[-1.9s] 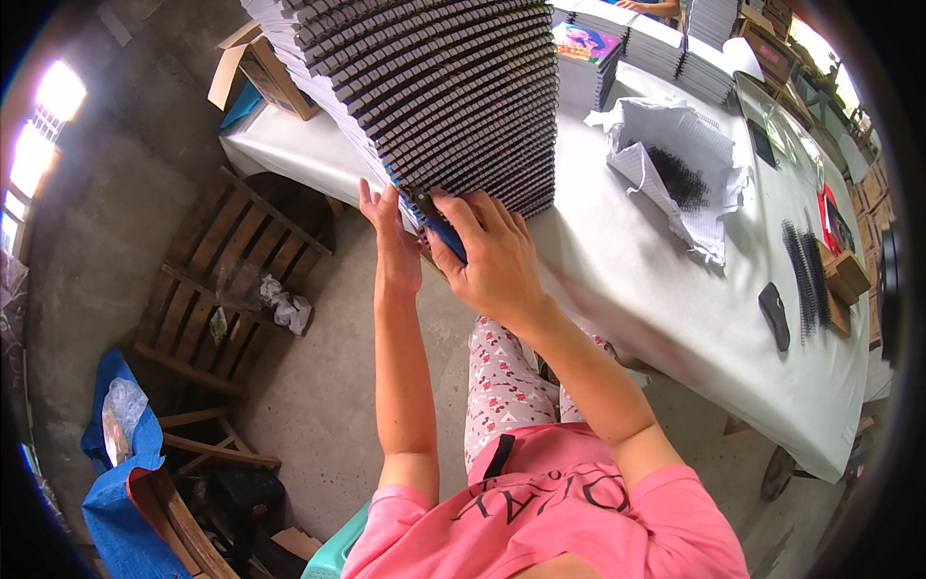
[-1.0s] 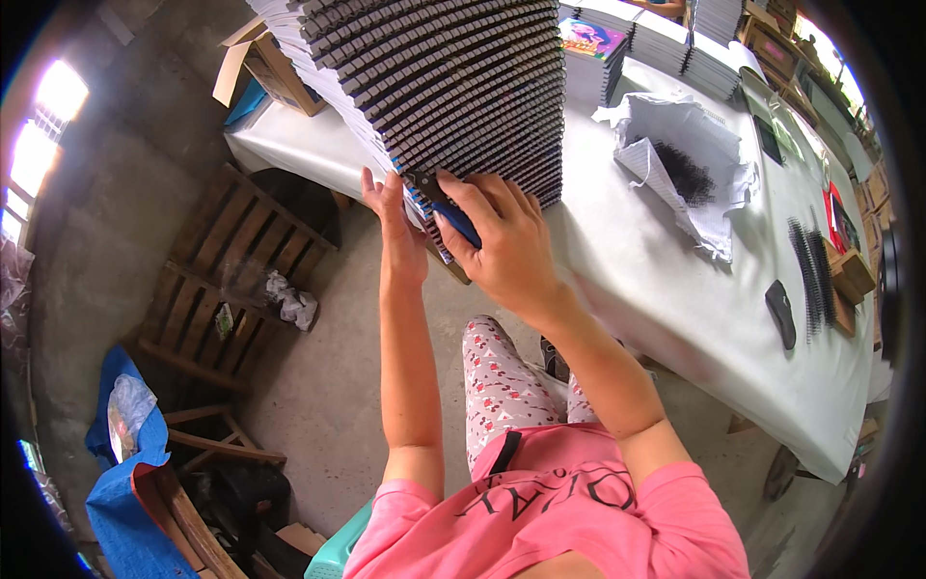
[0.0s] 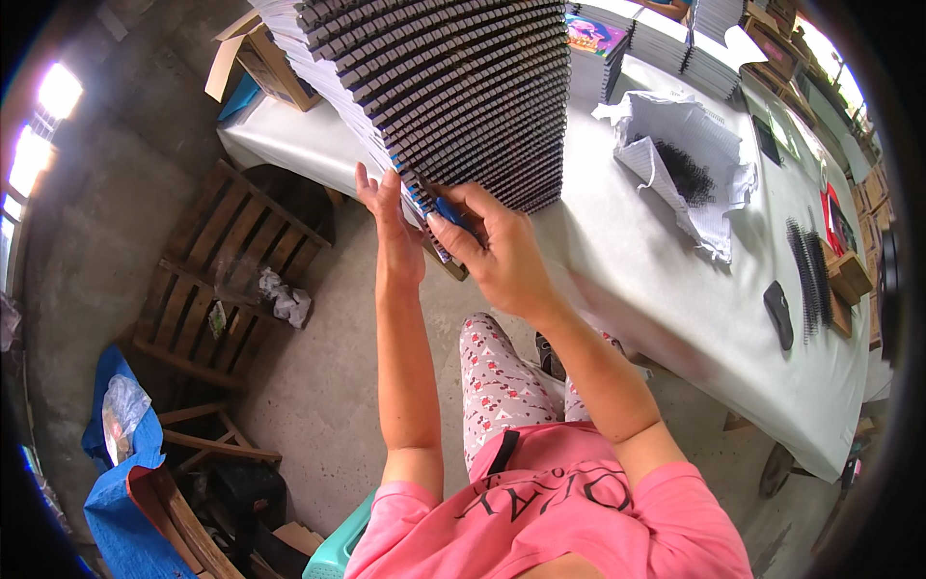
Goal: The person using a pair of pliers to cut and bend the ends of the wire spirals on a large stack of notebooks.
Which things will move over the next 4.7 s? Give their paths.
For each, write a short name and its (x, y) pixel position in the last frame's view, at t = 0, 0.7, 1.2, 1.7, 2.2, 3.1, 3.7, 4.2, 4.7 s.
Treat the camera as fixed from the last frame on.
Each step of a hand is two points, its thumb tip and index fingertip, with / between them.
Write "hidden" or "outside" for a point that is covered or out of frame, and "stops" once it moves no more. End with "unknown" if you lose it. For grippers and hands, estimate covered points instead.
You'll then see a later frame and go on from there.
blue-handled pliers: (444, 210) (443, 212) (456, 197) (449, 213) (447, 194) (420, 187) (403, 174) hidden hidden
left hand: (373, 174)/(383, 157) (379, 173)/(377, 163) (377, 153)/(337, 154) (374, 154)/(347, 150) (376, 154)/(345, 139) (357, 149)/(326, 135) (337, 141)/(291, 112) (346, 120)/(283, 119) (344, 118)/(281, 125)
right hand: (436, 222)/(438, 197) (434, 223)/(442, 180) (448, 209)/(459, 154) (443, 214)/(446, 184) (438, 206)/(446, 159) (421, 204)/(435, 158) (394, 194)/(389, 165) (425, 183)/(419, 160) (427, 173)/(419, 152)

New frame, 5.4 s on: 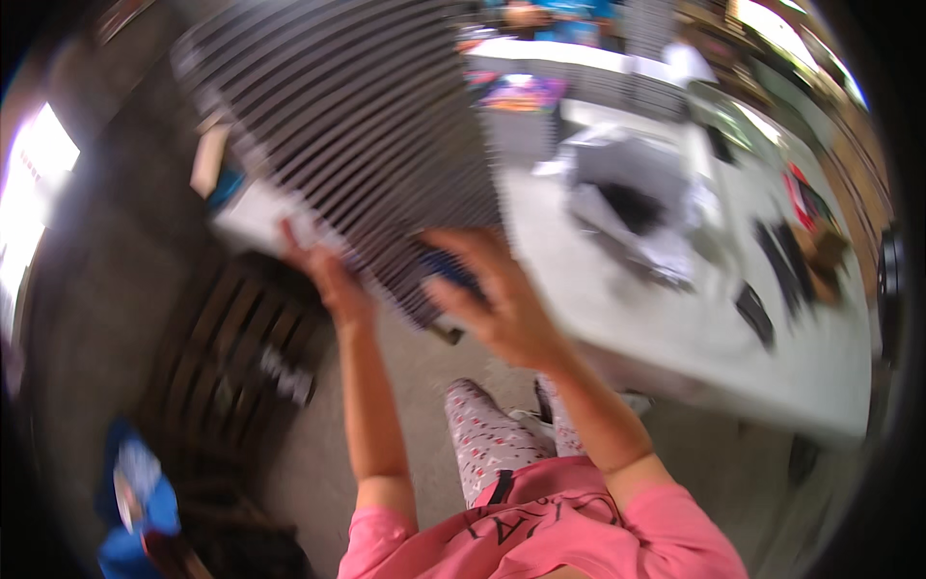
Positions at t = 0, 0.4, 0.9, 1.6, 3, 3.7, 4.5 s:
blue-handled pliers: (438, 262) (386, 265) (375, 266) (369, 263) (353, 243) (353, 234) (335, 230)
left hand: (316, 250)/(290, 214) (307, 233)/(273, 215) (305, 235)/(275, 216) (307, 232)/(277, 216) (287, 202)/(259, 194) (285, 199)/(254, 195) (267, 177)/(225, 180)
right hand: (431, 289)/(430, 238) (389, 285)/(373, 239) (381, 286)/(364, 241) (370, 278)/(363, 226) (355, 262)/(348, 210) (346, 255)/(347, 195) (332, 248)/(331, 194)

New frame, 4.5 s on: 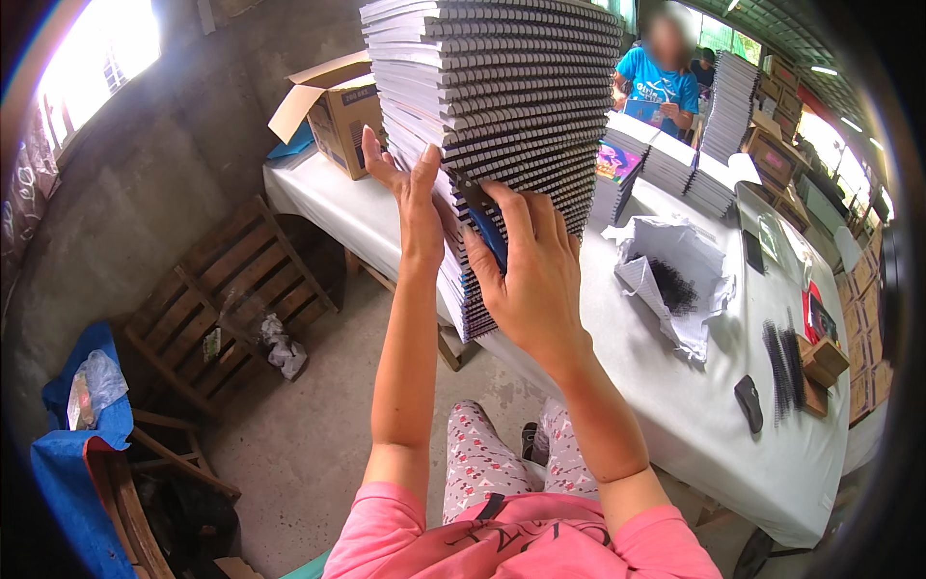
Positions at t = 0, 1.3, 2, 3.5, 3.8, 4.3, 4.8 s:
blue-handled pliers: (485, 221) (481, 237) (475, 222) (506, 179) (497, 167) (495, 170) (495, 154)
left hand: (428, 149)/(365, 132) (434, 145)/(367, 128) (429, 130)/(359, 117) (432, 114)/(369, 105) (438, 116)/(373, 107) (437, 118)/(373, 110) (413, 76)/(346, 86)
right hand: (474, 235)/(493, 190) (490, 217)/(477, 214) (470, 213)/(461, 211) (496, 196)/(513, 155) (487, 182)/(509, 140) (486, 186)/(492, 167) (477, 178)/(501, 125)

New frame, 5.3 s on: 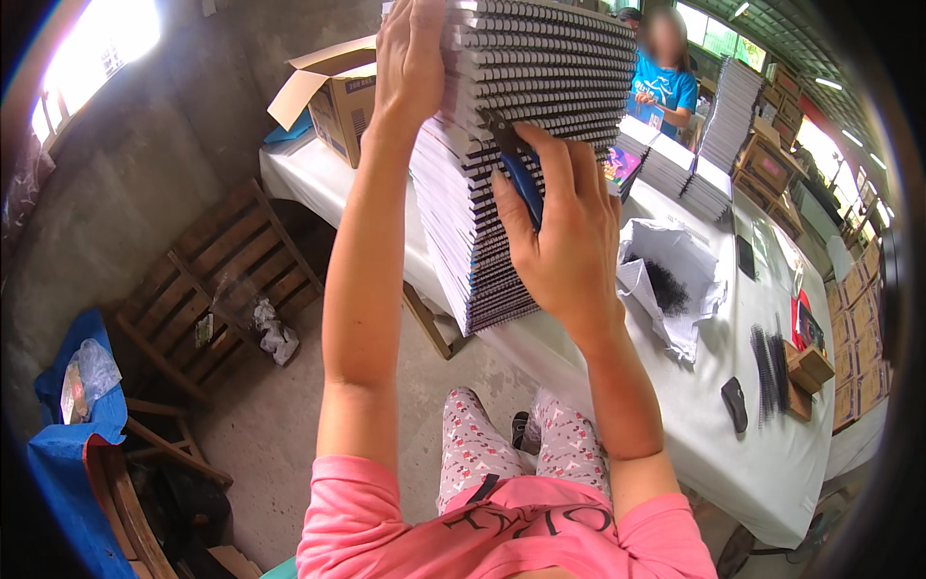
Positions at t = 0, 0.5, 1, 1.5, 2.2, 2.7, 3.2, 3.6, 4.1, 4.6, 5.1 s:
blue-handled pliers: (517, 164) (542, 181) (527, 166) (537, 153) (534, 164) (536, 134) (563, 127) (526, 119) (529, 112) (575, 97) (543, 102)
left hand: outside (445, 6)/outside (448, 6)/(482, 0) unknown
right hand: (504, 184)/(525, 135) (528, 195)/(546, 167) (505, 182)/(531, 163) (519, 172)/(549, 140) (530, 164)/(537, 164) (515, 149)/(544, 123) (532, 142)/(560, 113) (510, 137)/(541, 99) (512, 120)/(534, 115) (549, 110)/(580, 84) (524, 109)/(548, 101)

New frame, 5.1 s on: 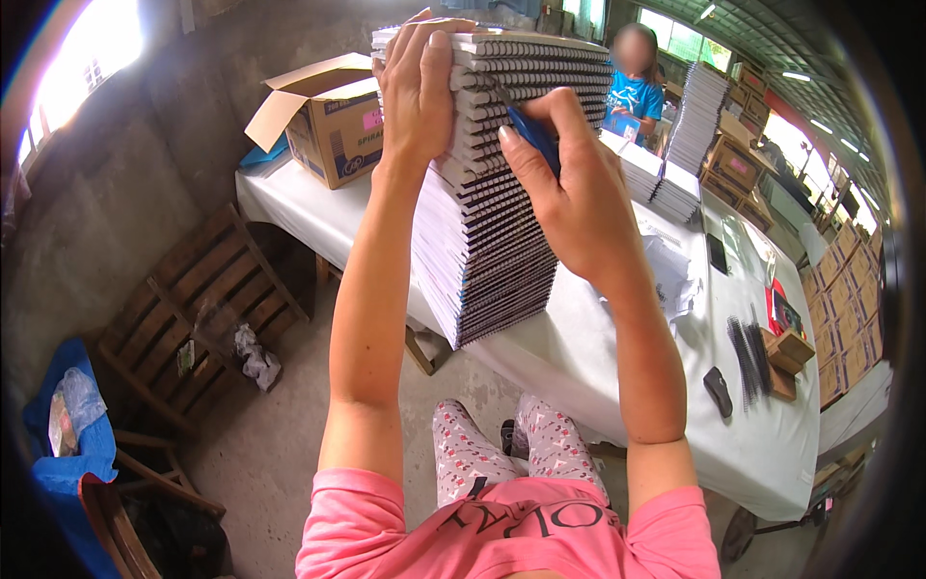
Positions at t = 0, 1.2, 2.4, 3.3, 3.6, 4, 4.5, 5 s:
blue-handled pliers: (527, 127) (576, 151) (635, 358) stops
tall stack of spiral notebooks: (488, 174) (488, 174) (461, 206) (523, 205) (531, 210) (451, 185) (452, 190) (447, 181)
left hand: (438, 38)/(469, 28) (402, 45)/(421, 21) (392, 256)/(414, 257) (424, 351)/(443, 328) (422, 328)/(421, 308) (412, 303)/(414, 287) (442, 284)/(461, 283) (449, 321)/(460, 306)
right hand: (511, 135)/(531, 125) (583, 183)/(573, 159) (527, 296)/(533, 304) (523, 252)/(506, 256) (522, 250)/(506, 256) (484, 261)/(467, 265) (521, 263)/(496, 261) (528, 265)/(506, 282)

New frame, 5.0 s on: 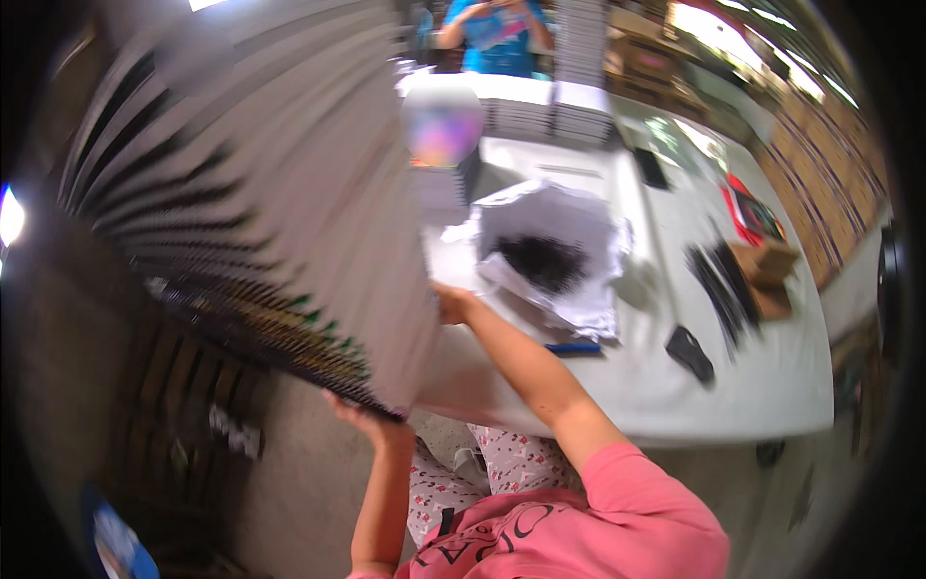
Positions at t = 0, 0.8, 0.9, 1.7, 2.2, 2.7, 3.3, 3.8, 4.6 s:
tall stack of spiral notebooks: (275, 232) (394, 252) (399, 257) (376, 261) (348, 215) (307, 224) (263, 231) (248, 253) (289, 298)
left hand: (323, 392)/(339, 361) (317, 390)/(304, 360) (343, 398)/(323, 363) (377, 418)/(348, 403) (238, 421)/(230, 363) (187, 271)/(198, 233) (87, 289)/(72, 184) (117, 362)/(78, 275) (181, 380)/(189, 304)
right hand: (407, 276)/(398, 298) (472, 335)/(457, 329) (462, 342)/(449, 337) (441, 282)/(426, 291) (444, 210)/(423, 214) (467, 129)/(422, 128) (440, 24)/outside (517, 44)/(406, 23) (490, 149)/(405, 150)

